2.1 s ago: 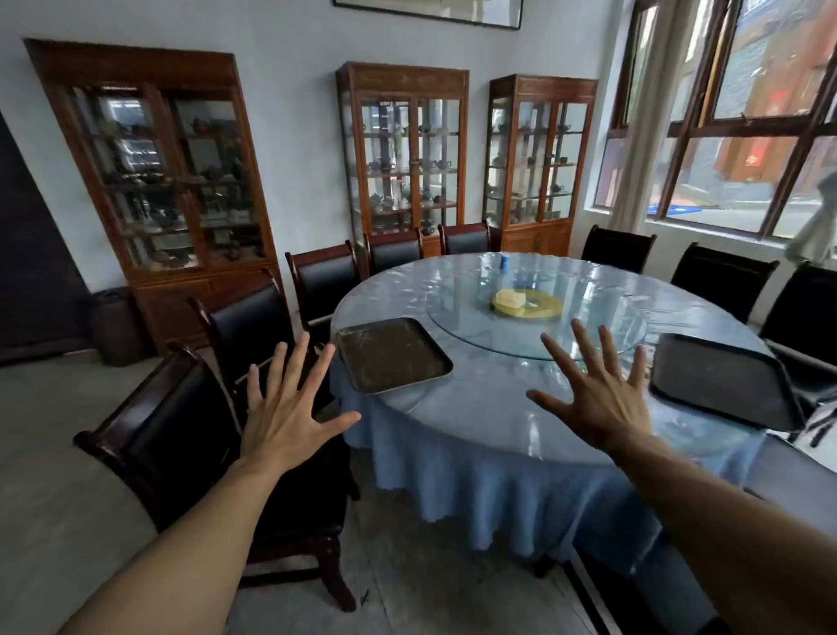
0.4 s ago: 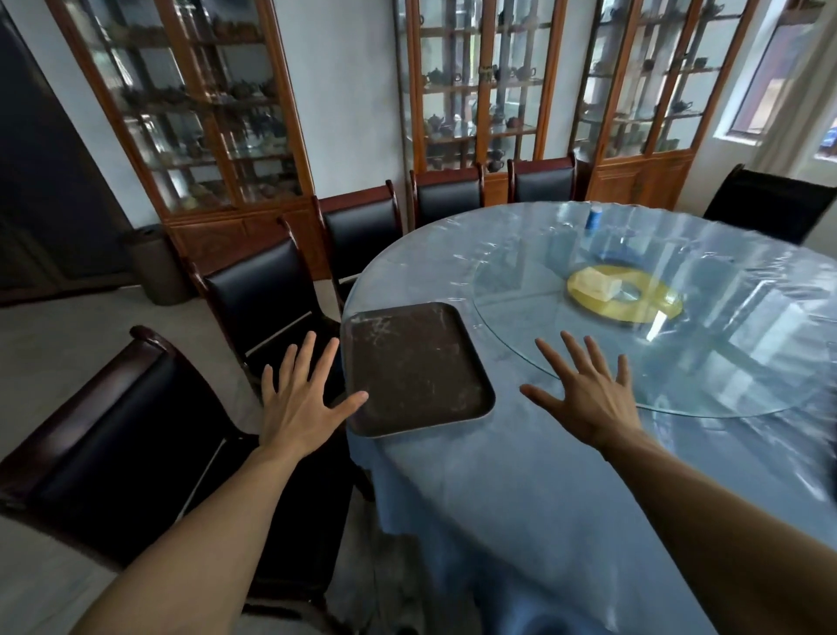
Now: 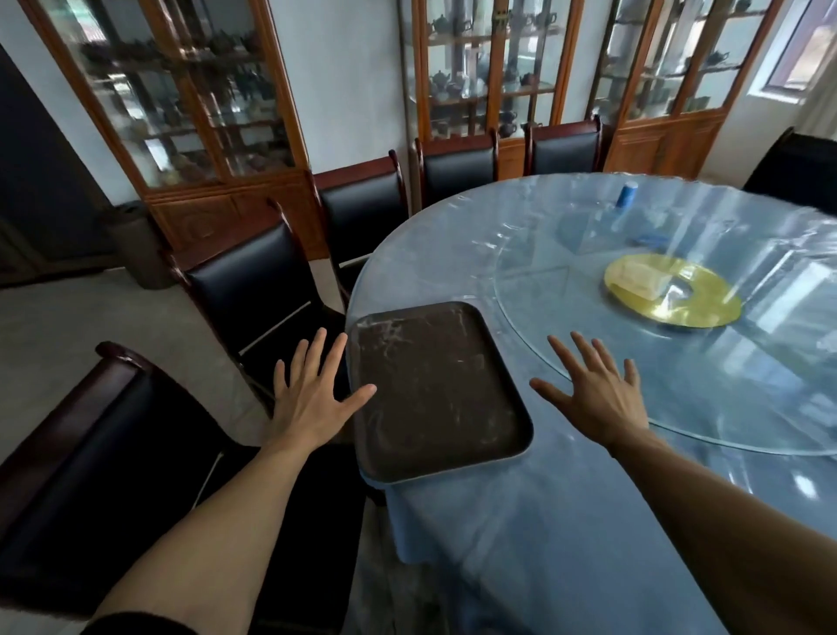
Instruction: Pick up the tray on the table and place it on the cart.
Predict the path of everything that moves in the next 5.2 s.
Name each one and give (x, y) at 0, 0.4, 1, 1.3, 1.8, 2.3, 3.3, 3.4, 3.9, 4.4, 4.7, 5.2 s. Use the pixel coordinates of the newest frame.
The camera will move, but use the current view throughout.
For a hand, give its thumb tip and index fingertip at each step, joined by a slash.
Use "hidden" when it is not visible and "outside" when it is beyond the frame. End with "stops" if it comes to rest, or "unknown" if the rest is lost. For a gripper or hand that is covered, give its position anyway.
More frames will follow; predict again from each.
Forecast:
dark brown tray with white scuffs: (435, 386) (435, 386) (434, 386) (436, 387) (437, 379) (477, 372) outside outside hidden hidden hidden hidden
left hand: (370, 382)/(338, 332) (372, 373)/(343, 342) (377, 369)/(346, 368) (374, 359)/(347, 370) (365, 329)/(357, 366) (400, 287)/(398, 336) (785, 394)/(724, 470) outside/(790, 523) outside unknown
right hand: (532, 378)/(552, 331) (496, 354)/(520, 324) (480, 378)/(504, 356) (474, 361)/(502, 349) (492, 316)/(504, 343) (565, 308)/(561, 351) outside outside unknown

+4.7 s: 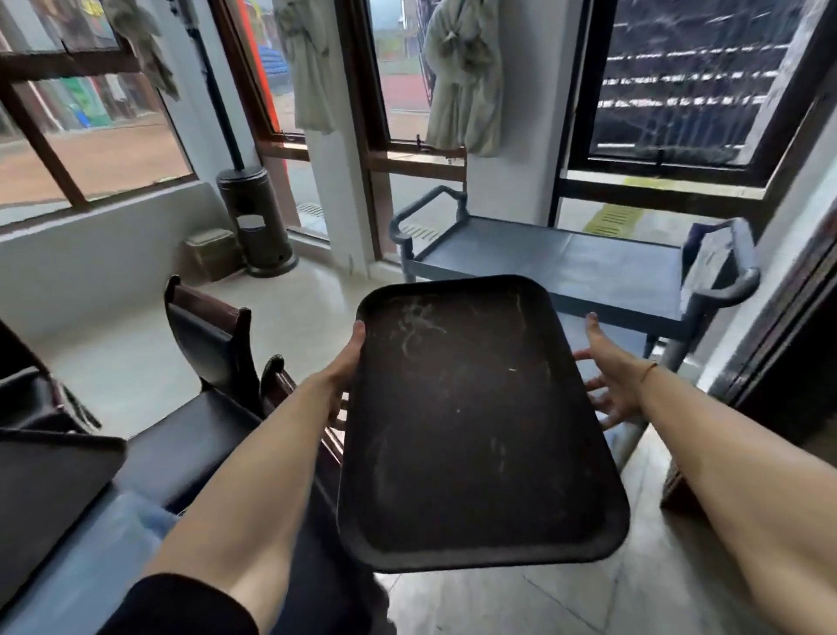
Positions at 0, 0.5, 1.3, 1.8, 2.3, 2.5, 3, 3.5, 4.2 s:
dark brown tray with white scuffs: (471, 408) (493, 328) (523, 250) (518, 235) (490, 230) (482, 236) (476, 252) (478, 257) (478, 259)
left hand: (364, 316)/(390, 379) (419, 250)/(426, 302) (468, 197)/(470, 237) (467, 184)/(466, 226) (453, 184)/(454, 215) (450, 190)/(449, 221) (450, 208)/(449, 234) (452, 213)/(450, 238) (447, 217)/(441, 237)
right hand: (590, 310)/(564, 364) (588, 258)/(572, 301) (592, 200)/(581, 236) (581, 192)/(573, 223) (548, 191)/(540, 219) (536, 200)/(527, 225) (528, 218)/(516, 240) (530, 226)/(519, 252) (524, 232)/(523, 258)

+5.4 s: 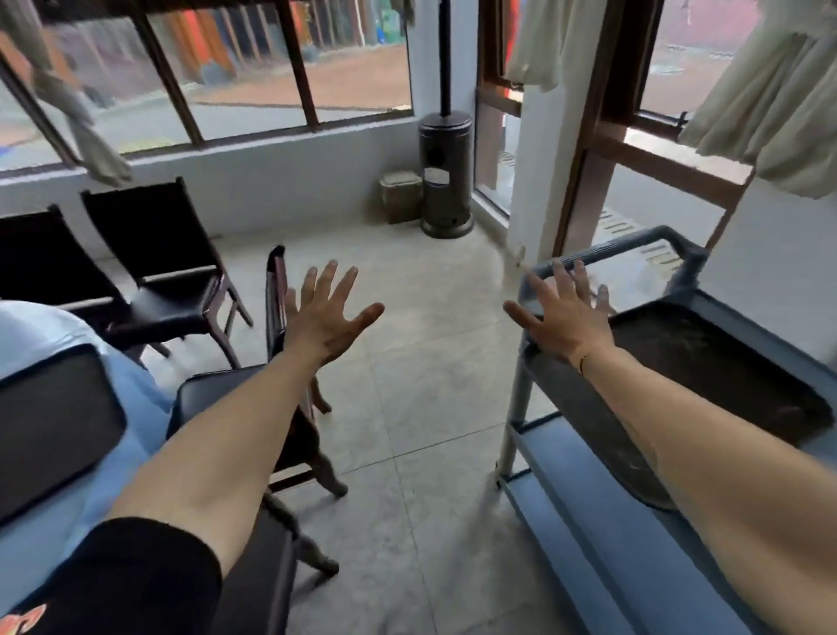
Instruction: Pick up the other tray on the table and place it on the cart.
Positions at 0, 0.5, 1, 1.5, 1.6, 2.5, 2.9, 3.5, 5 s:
dark brown tray with few marks: (39, 429) (39, 429) (39, 429) (39, 429) (39, 429) (38, 443) (40, 445) (8, 439) outside
left hand: (378, 305)/(351, 268) outside outside outside outside outside outside outside outside
right hand: (509, 302)/(527, 269) (181, 363)/(207, 319) outside outside/(21, 383) (0, 414)/(34, 379) (71, 381)/(116, 379) (61, 373)/(107, 379) (21, 359)/(74, 381) outside/(53, 423)

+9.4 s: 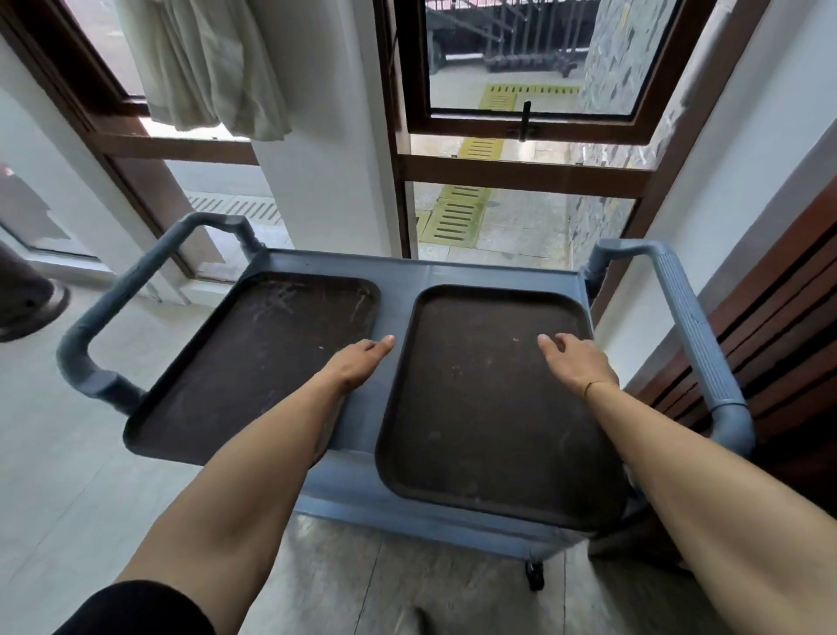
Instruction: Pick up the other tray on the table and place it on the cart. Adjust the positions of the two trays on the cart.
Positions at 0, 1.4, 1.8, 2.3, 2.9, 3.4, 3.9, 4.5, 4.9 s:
dark brown tray with white scuffs: (268, 359) (268, 359) (268, 359) (271, 365) (275, 353) (281, 340) stops
left hand: (392, 335)/(378, 347) (142, 400)/(162, 351) (158, 437)/(186, 385) (172, 469)/(202, 423) (182, 445)/(212, 409) (203, 430)/(226, 398) (209, 428)/(232, 396) (218, 434)/(233, 400) (216, 434)/(233, 400)
right hand: (543, 334)/(558, 336) (226, 388)/(268, 351) (218, 427)/(257, 392) (222, 467)/(249, 433) (227, 449)/(243, 426) (241, 433)/(253, 413) (246, 439)/(259, 409) (262, 440)/(256, 413) (263, 439)/(249, 416)

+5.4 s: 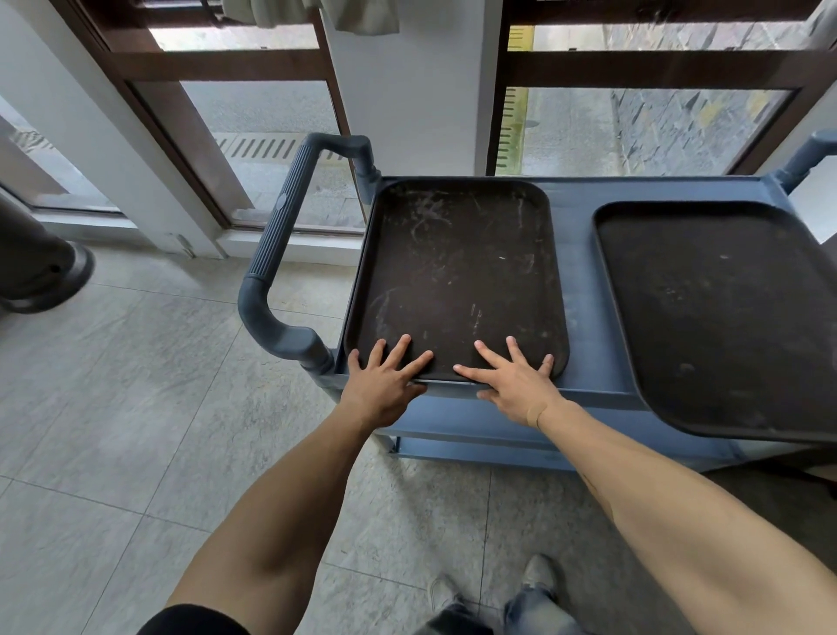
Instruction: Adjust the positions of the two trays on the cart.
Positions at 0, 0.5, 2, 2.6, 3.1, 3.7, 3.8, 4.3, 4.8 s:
dark brown tray with few marks: (726, 312) (726, 312) (685, 309) (683, 298) (677, 284) stops
left hand: (423, 384)/(427, 348) (452, 391)/(437, 350) (751, 446)/(723, 390) (737, 413)/(729, 371) (726, 397)/(720, 360) (715, 405)/(717, 365) stops
right hand: (482, 387)/(455, 362) (501, 409)/(499, 357) (836, 446)/(805, 394) (816, 419)/(783, 377) (791, 401)/(765, 363) (780, 408)/(761, 368) (781, 408)/(760, 369) (785, 425)/(763, 374) (794, 437)/(771, 378)

